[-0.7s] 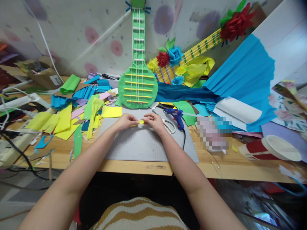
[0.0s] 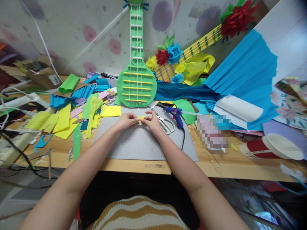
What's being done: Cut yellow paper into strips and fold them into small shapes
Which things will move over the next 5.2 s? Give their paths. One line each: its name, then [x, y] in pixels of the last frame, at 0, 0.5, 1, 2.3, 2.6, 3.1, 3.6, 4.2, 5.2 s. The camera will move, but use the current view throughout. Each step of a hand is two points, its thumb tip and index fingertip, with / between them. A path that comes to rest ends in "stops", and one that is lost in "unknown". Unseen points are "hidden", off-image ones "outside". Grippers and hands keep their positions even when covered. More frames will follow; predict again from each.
narrow folded yellow paper strip: [140, 119] [140, 119] [138, 119] [142, 116] [141, 114] [140, 111] stops
small yellow paper sheet: [111, 111] [111, 111] [111, 111] [111, 111] [111, 111] [111, 111] [111, 111] [113, 110] [140, 122]
left hand: [143, 120]/[138, 121] [141, 123]/[136, 123] [134, 126]/[132, 124] [139, 118]/[132, 119] [137, 113]/[132, 114] [134, 111]/[132, 104] [113, 110]/[110, 111] [113, 113]/[111, 114] [137, 121]/[138, 121]
right hand: [140, 119]/[147, 114] [141, 117]/[149, 114] [142, 118]/[149, 114] [146, 115]/[154, 111] [146, 114]/[154, 112] [149, 115]/[153, 112] [147, 117]/[149, 114] [148, 118]/[149, 114] [145, 122]/[140, 119]

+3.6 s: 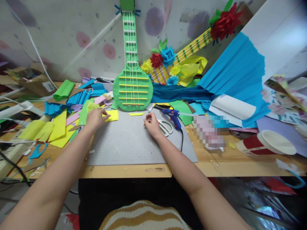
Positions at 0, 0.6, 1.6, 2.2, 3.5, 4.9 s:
small yellow paper sheet: [112, 115] [110, 116] [138, 127] [135, 125] [132, 124] [133, 125]
left hand: [110, 115]/[108, 115] [110, 118]/[109, 118] [135, 124]/[136, 125] [130, 127]/[131, 118] [128, 124]/[122, 111] [134, 123]/[131, 123]
right hand: [145, 120]/[146, 117] [145, 121]/[147, 117] [144, 125]/[138, 122] [143, 124]/[142, 119] stops

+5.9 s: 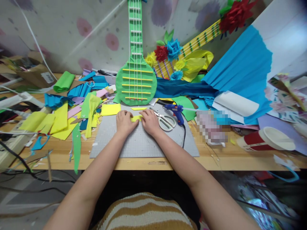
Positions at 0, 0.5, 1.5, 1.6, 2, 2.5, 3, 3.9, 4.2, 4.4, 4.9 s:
left hand: [138, 120]/[133, 117] [135, 120]/[132, 117] [135, 119]/[134, 117] [134, 118]/[134, 114] [139, 121]/[138, 118] [142, 120]/[136, 119] [144, 123]/[135, 120] [133, 116]/[131, 109] [134, 123]/[135, 120] stops
right hand: [143, 117]/[140, 112] [141, 118]/[140, 115] [140, 119]/[139, 114] [141, 118]/[139, 114] [141, 118]/[139, 113] [145, 118]/[141, 112] [145, 119]/[142, 114] [140, 121]/[138, 122] [140, 121]/[139, 121] [140, 121]/[139, 121] [140, 119]/[139, 116]

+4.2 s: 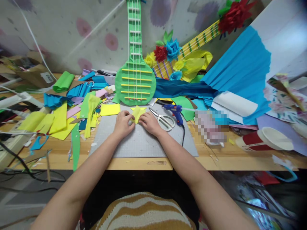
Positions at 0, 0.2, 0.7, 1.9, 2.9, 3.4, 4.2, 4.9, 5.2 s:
right hand: [139, 121]/[138, 121] [139, 121]/[138, 121] [139, 119]/[138, 116] [139, 119]/[139, 119] [141, 118]/[141, 115] [141, 119]/[141, 115] [146, 119]/[142, 116] [144, 124]/[138, 119] [140, 122]/[139, 119]

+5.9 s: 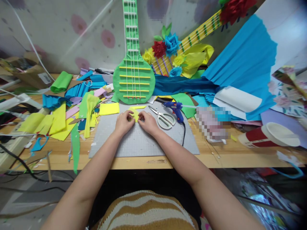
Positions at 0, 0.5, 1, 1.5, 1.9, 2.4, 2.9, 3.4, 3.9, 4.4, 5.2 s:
small yellow paper sheet: [135, 114] [135, 114] [134, 114] [134, 115] [133, 114] [133, 116] [135, 116] [136, 117] [138, 117] [143, 115] [137, 115]
left hand: [133, 120]/[134, 114] [133, 120]/[134, 116] [137, 121]/[134, 119] [135, 120]/[134, 120] [135, 120]/[134, 120] [122, 120]/[130, 114] [130, 119]/[130, 118] [128, 120]/[133, 120] [140, 123]/[138, 118] [142, 122]/[140, 108] [134, 120]/[136, 118]
right hand: [140, 121]/[138, 117] [140, 120]/[138, 117] [141, 119]/[138, 117] [140, 120]/[138, 117] [138, 121]/[137, 117] [142, 116]/[139, 113] [150, 114]/[147, 108] [149, 117]/[146, 109] [145, 118]/[142, 111] [150, 116]/[147, 109] [145, 121]/[138, 117]

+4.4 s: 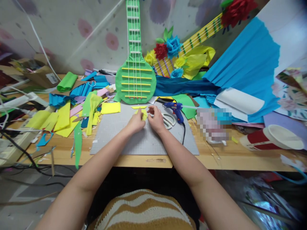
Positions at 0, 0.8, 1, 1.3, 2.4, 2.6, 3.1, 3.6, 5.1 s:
small yellow paper sheet: [143, 115] [138, 115] [137, 114] [137, 116] [138, 114] stops
left hand: [142, 121]/[141, 108] [135, 119]/[136, 118] [136, 120]/[136, 118] [136, 119]/[137, 117] [134, 118]/[135, 116] [134, 119]/[135, 117] [135, 117]/[135, 117] [137, 117]/[138, 117] [129, 119]/[135, 114]
right hand: [150, 116]/[147, 109] [146, 121]/[139, 117] [141, 123]/[138, 117] [141, 120]/[137, 116] [142, 117]/[141, 108] [143, 117]/[141, 108] [141, 118]/[140, 110] [141, 117]/[139, 110] [149, 114]/[148, 108]

